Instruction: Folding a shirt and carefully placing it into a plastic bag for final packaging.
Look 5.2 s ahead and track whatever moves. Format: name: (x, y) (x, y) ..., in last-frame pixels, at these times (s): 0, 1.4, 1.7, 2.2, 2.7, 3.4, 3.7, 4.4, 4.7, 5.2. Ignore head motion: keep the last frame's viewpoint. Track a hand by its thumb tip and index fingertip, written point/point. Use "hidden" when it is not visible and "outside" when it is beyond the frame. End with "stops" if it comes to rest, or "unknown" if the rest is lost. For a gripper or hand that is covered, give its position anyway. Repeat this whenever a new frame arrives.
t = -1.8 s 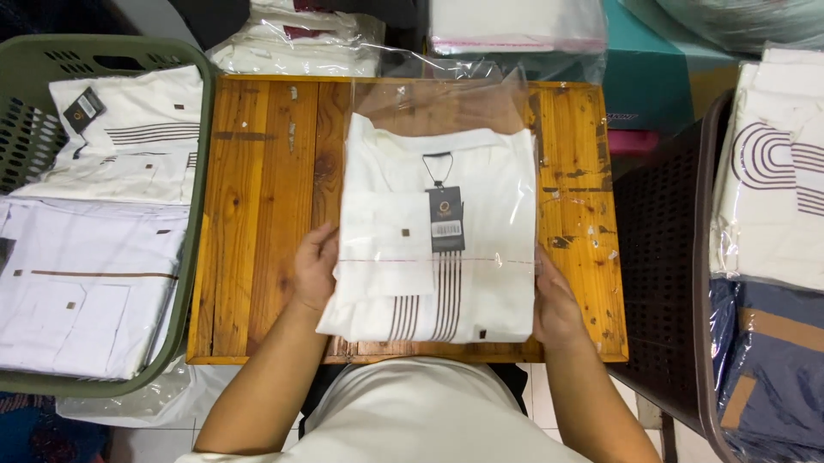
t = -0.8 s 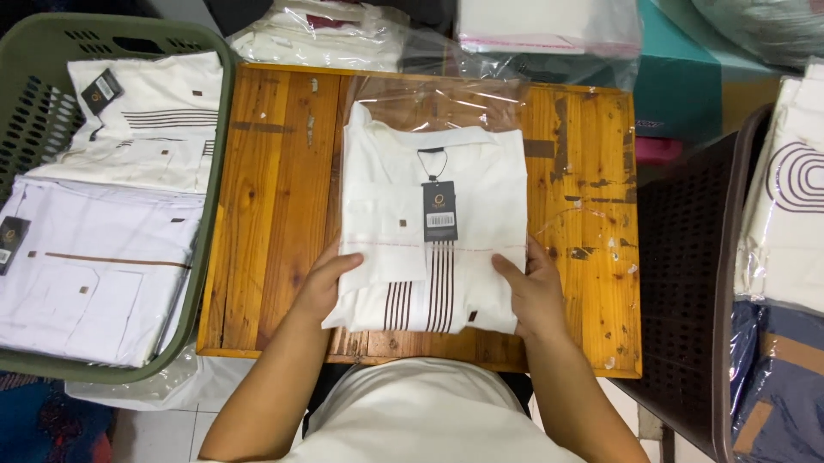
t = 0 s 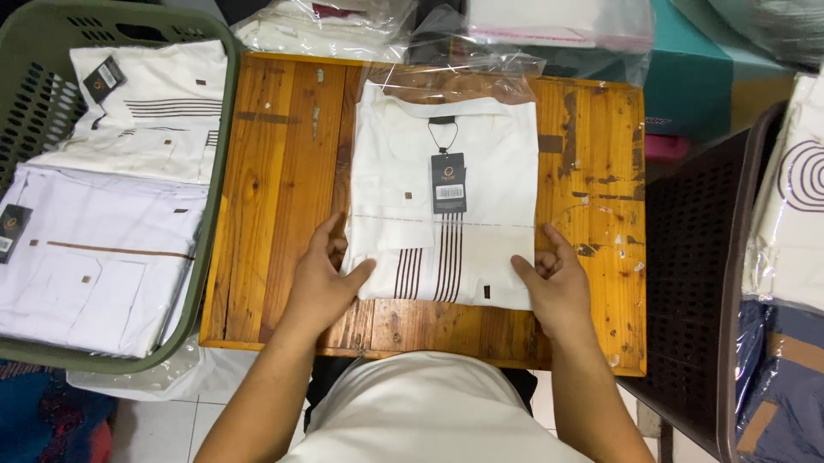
white folded shirt with brown stripes and tag: (443, 202) (444, 182) (443, 183) (442, 182) (439, 184) (451, 191) (432, 203) (440, 186) (437, 177) (433, 169)
clear plastic packaging bag: (445, 148) (446, 141) (446, 141) (448, 139) (443, 140) (465, 161) (424, 176) (447, 173) (445, 171) (438, 177)
left hand: (367, 267)/(335, 219) (402, 298)/(423, 234) (400, 289)/(427, 252) (456, 197)/(478, 174) (496, 266)/(507, 216) (419, 173)/(463, 176) (410, 176)/(470, 179) (401, 193)/(467, 199) (392, 205)/(463, 213) (351, 214)/(400, 228)
right hand: (519, 261)/(550, 232) (423, 287)/(425, 244) (423, 286)/(422, 248) (432, 281)/(429, 255) (454, 281)/(445, 260) (468, 288)/(466, 273) (461, 315)/(454, 317) (468, 270)/(459, 267) (455, 279)/(452, 259) (457, 268)/(441, 246)

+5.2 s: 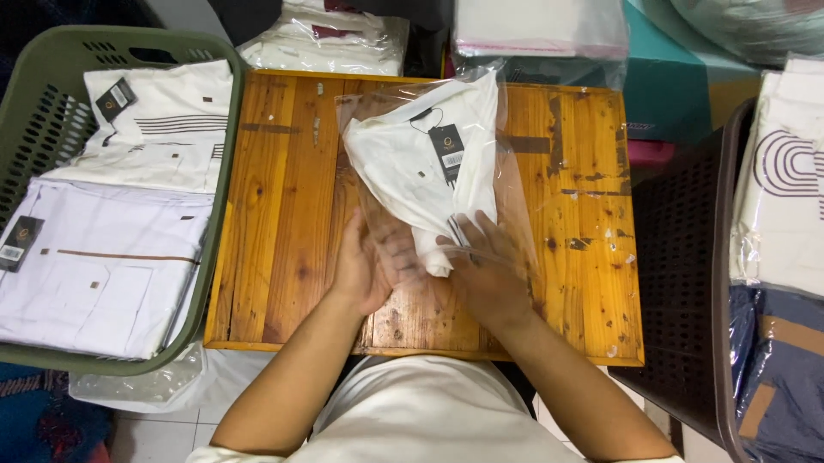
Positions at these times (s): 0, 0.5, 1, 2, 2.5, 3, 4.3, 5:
white folded shirt with brown stripes and tag: (429, 167) (427, 168) (422, 181) (428, 186) (431, 181) (435, 163) (428, 161) (427, 161)
left hand: (352, 212)/(399, 226) (382, 214)/(418, 219) (393, 214)/(388, 209) (398, 243)/(344, 207) (435, 284)/(440, 273) (455, 303)/(466, 286) (389, 177)/(375, 166) (371, 176)/(366, 169)
right hand: (455, 261)/(439, 239) (423, 274)/(437, 218) (417, 286)/(423, 246) (407, 299)/(427, 239) (421, 283)/(403, 237) (406, 256)/(402, 209) (464, 148)/(478, 116) (430, 150)/(466, 119)

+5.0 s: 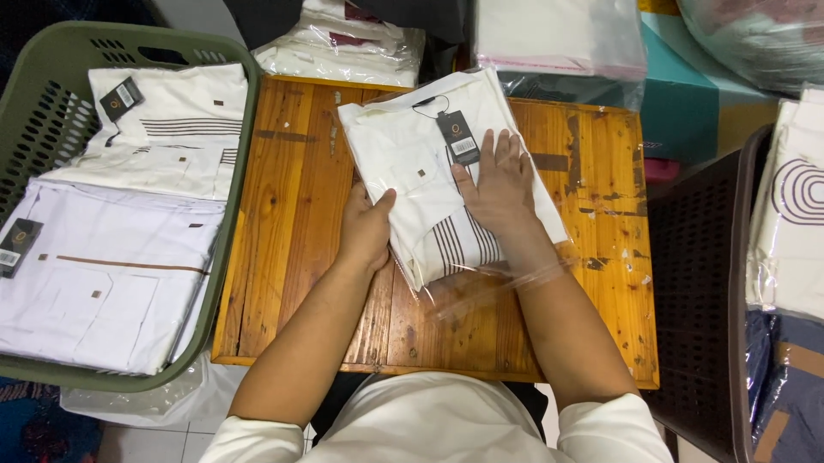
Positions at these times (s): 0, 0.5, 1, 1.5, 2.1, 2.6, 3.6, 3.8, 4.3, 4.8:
white folded shirt with brown stripes and tag: (448, 176) (436, 172) (437, 172) (436, 173) (440, 169) (435, 174) (439, 198) (436, 200) stops
clear plastic packaging bag: (452, 186) (439, 183) (439, 184) (438, 184) (442, 179) (437, 183) (440, 205) (436, 207) stops
left hand: (392, 190)/(385, 181) (374, 176)/(358, 166) (443, 227)/(408, 174) (396, 179)/(364, 137) (401, 171)/(367, 136) (358, 154)/(328, 133) (357, 142)/(366, 138) (352, 153)/(359, 137) (337, 151)/(346, 139) (336, 124)/(350, 129)
right hand: (452, 165)/(488, 135) (455, 276)/(483, 222) (533, 215)/(544, 173) (584, 187)/(640, 172) (585, 201)/(615, 182) (508, 106)/(525, 104) (521, 86)/(504, 100) (522, 91)/(516, 101) (516, 100)/(514, 93) (512, 97)/(512, 102)

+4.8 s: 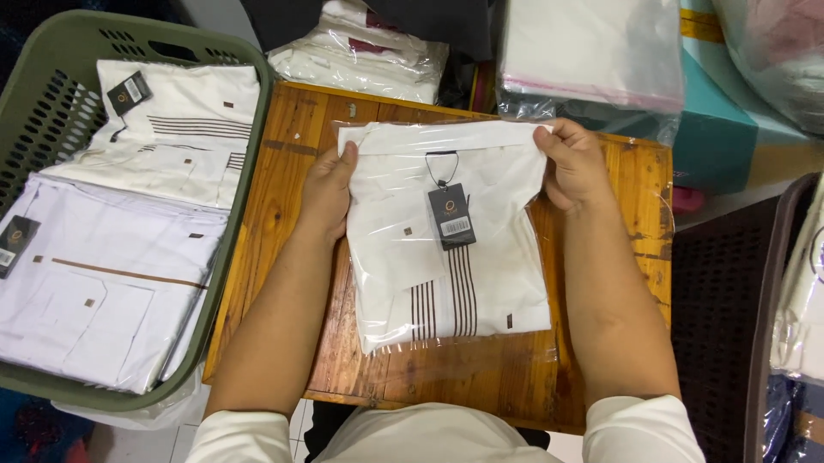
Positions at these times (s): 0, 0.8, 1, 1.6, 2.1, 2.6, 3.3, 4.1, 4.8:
left hand: (349, 143)/(363, 147) (443, 237)/(422, 178) (446, 240)/(425, 176) (443, 379)/(445, 278) (431, 339)/(440, 301) (423, 331)/(439, 290) (417, 308)/(426, 271) (411, 329)/(421, 315) (474, 367)/(485, 321)
right hand: (538, 127)/(538, 131) (492, 216)/(499, 178) (506, 215)/(520, 175) (491, 373)/(506, 271) (480, 339)/(488, 286) (478, 331)/(482, 272) (482, 307)/(485, 267) (506, 321)/(502, 296) (518, 343)/(520, 340)

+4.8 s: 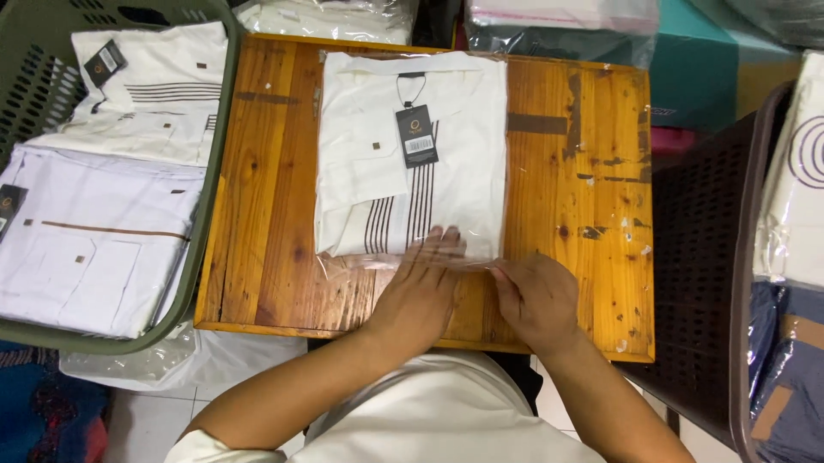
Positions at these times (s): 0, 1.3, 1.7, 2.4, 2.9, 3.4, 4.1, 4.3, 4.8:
clear plastic packaging bag: (412, 162) (418, 171) (412, 179) (409, 175) (411, 178) (424, 177) (417, 166) stops
left hand: (454, 296)/(462, 249) (507, 157)/(504, 129) (510, 189)/(513, 155) (481, 250)/(487, 207) (443, 331)/(459, 271) (381, 195)/(388, 152) (397, 203)/(365, 157) (358, 193)/(335, 158) (349, 186)/(351, 178)
right hand: (495, 267)/(496, 264) (468, 312)/(463, 300) (525, 147)/(537, 119) (504, 144)/(508, 116) (499, 152)/(509, 116) (449, 152)/(466, 110) (437, 153)/(457, 104) (474, 177)/(479, 143) (380, 289)/(390, 206)

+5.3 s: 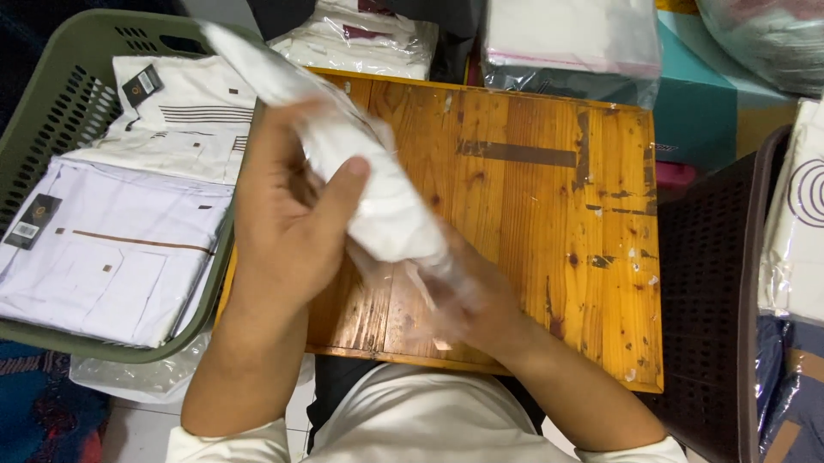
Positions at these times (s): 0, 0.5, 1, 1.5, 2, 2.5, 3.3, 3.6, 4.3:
white folded shirt with brown stripes and tag: (345, 161) (414, 185) (432, 194) (430, 195) (428, 197) (426, 197) (432, 195) (432, 195) (438, 199)
clear plastic packaging bag: (357, 176) (431, 189) (447, 197) (441, 196) (440, 199) (439, 196) (444, 198) (445, 197) (451, 201)
left hand: (361, 159)/(337, 116) (476, 101)/(468, 103) (405, 151)/(386, 120) (403, 218)/(389, 174) (471, 183)/(450, 134) (491, 199)/(470, 154) (468, 208)/(472, 158) (499, 234)/(514, 208) (519, 228)/(537, 217)
right hand: (416, 282)/(419, 216) (492, 224)/(482, 207) (552, 220)/(582, 189) (464, 234)/(480, 193) (555, 133)/(570, 126) (529, 139)/(561, 108) (517, 185)/(556, 153) (509, 272)/(545, 212) (555, 257)/(568, 235)

